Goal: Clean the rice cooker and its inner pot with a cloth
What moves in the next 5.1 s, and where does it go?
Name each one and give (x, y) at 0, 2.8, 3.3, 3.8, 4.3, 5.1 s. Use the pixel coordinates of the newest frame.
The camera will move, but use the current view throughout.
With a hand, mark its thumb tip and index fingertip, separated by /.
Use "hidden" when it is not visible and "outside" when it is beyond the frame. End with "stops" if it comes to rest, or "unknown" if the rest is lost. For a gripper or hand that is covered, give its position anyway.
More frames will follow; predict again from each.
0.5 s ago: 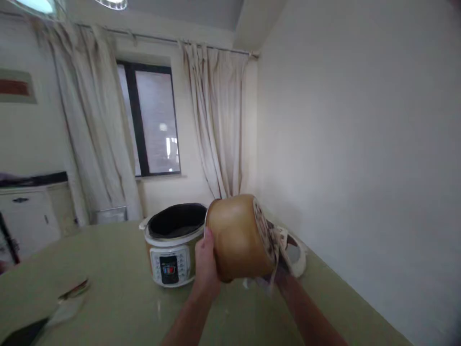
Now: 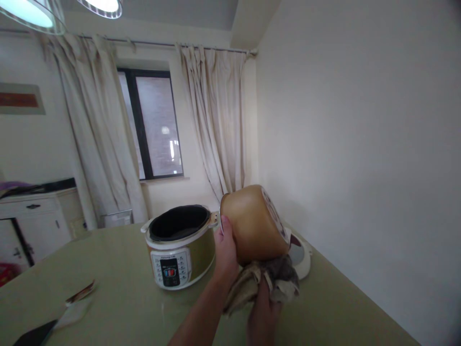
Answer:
golden inner pot: (254, 225) (246, 235) (239, 264) (239, 273) stops
gray and white cloth: hidden (253, 280) (275, 238) (299, 228) (293, 247) (299, 238)
white and brown cooker lid: (297, 255) (297, 255) (297, 255) (297, 255) (281, 250) (281, 240)
left hand: (225, 214)/(237, 218) (252, 254)/(247, 264) (257, 293)/(244, 297) (259, 318)/(246, 308) (258, 319)/(245, 308) (231, 303)/(218, 273)

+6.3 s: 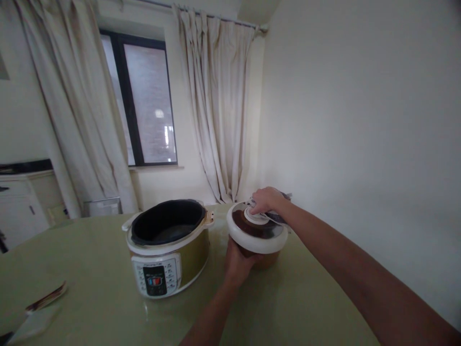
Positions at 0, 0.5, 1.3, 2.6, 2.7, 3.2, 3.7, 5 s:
golden inner pot: (259, 252) (257, 254) (253, 259) stops
gray and white cloth: (272, 209) (272, 204) (273, 196) (200, 253) (193, 258) (176, 282) (172, 284) (185, 211)
rice cooker body: (169, 246) (169, 246) (164, 257) (186, 275) (185, 276) (189, 272) stops
white and brown cooker lid: (257, 225) (253, 226) (244, 227) stops

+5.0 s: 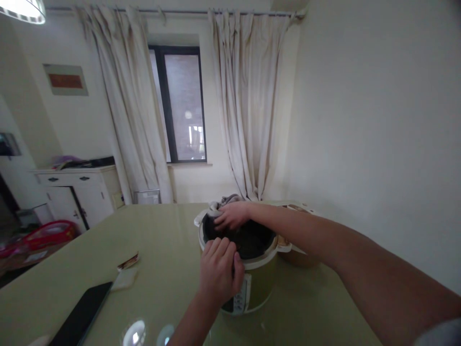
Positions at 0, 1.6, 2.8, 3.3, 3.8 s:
gray and white cloth: (227, 205) (245, 243) (246, 234) (252, 252) (235, 255)
rice cooker body: (241, 258) (240, 261) (238, 254) (235, 256) (232, 257)
left hand: (235, 252)/(237, 263) (222, 245)/(221, 226) (223, 235)/(227, 244) (224, 239)/(227, 247) (217, 247)/(217, 253)
right hand: (236, 224)/(237, 226) (230, 243)/(221, 237) (232, 230)/(235, 232) (244, 245)/(235, 232) (233, 261)/(223, 236)

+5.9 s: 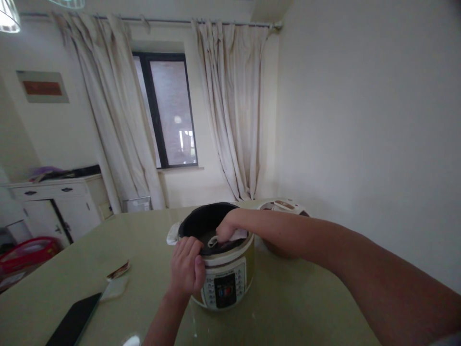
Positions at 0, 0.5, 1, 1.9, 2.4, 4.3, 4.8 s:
gray and white cloth: (228, 238) (223, 236) (217, 234) (231, 255) (237, 245) (248, 243) (269, 286)
rice cooker body: (216, 257) (216, 258) (213, 256) (215, 252) (214, 252) (208, 243) (207, 242)
left hand: (200, 254)/(204, 255) (203, 255)/(205, 260) (209, 254)/(212, 255) (217, 256)/(202, 251) (225, 249)/(211, 251) (221, 239)/(204, 242) (255, 282)/(240, 244)

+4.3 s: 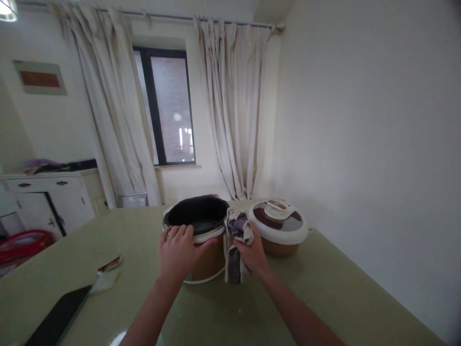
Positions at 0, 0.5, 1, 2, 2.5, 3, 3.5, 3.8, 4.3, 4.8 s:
gray and white cloth: (238, 240) (255, 281) (263, 284) (262, 279) (256, 288) (258, 273) (263, 289) (255, 271) (220, 236) (230, 228)
left hand: (211, 235)/(195, 237) (241, 277)/(229, 240) (240, 290)/(240, 263) (235, 302)/(244, 300) (243, 291)/(230, 266) (244, 259)/(246, 243) (252, 294)/(241, 265) (225, 281)/(223, 260) (194, 247)/(185, 236) (199, 245)/(193, 236)
right hand: (234, 237)/(238, 224) (263, 262)/(249, 272) (265, 265)/(256, 262) (271, 256)/(267, 251) (268, 259)/(260, 257) (269, 266)/(263, 248) (273, 258)/(256, 267) (253, 263)/(257, 254) (220, 245)/(223, 225) (230, 229)/(232, 213)

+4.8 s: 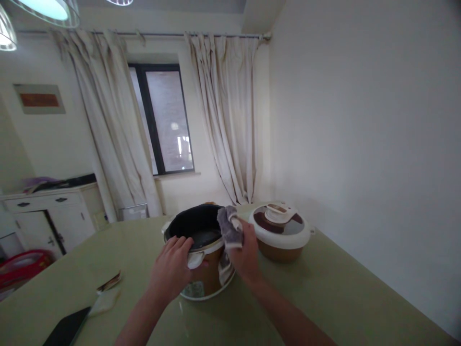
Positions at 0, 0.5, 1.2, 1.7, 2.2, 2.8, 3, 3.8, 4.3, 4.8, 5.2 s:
gray and white cloth: (230, 235) (234, 238) (219, 253) (230, 242) (242, 240) (239, 232) (240, 240) (228, 260) (219, 276) (215, 261) (214, 261)
left hand: (199, 256)/(193, 246) (197, 266)/(194, 239) (198, 267)/(191, 248) (207, 264)/(195, 249) (209, 267)/(193, 251) (195, 260)/(189, 256) (208, 256)/(198, 253) (199, 264)/(187, 250) (196, 254)/(186, 246) (196, 252)/(192, 241) (200, 249)/(196, 241)
right hand: (230, 236)/(231, 220) (236, 238)/(237, 222) (220, 254)/(214, 250) (230, 241)/(224, 226) (240, 241)/(243, 232) (240, 226)/(240, 221) (239, 237)/(241, 229) unknown

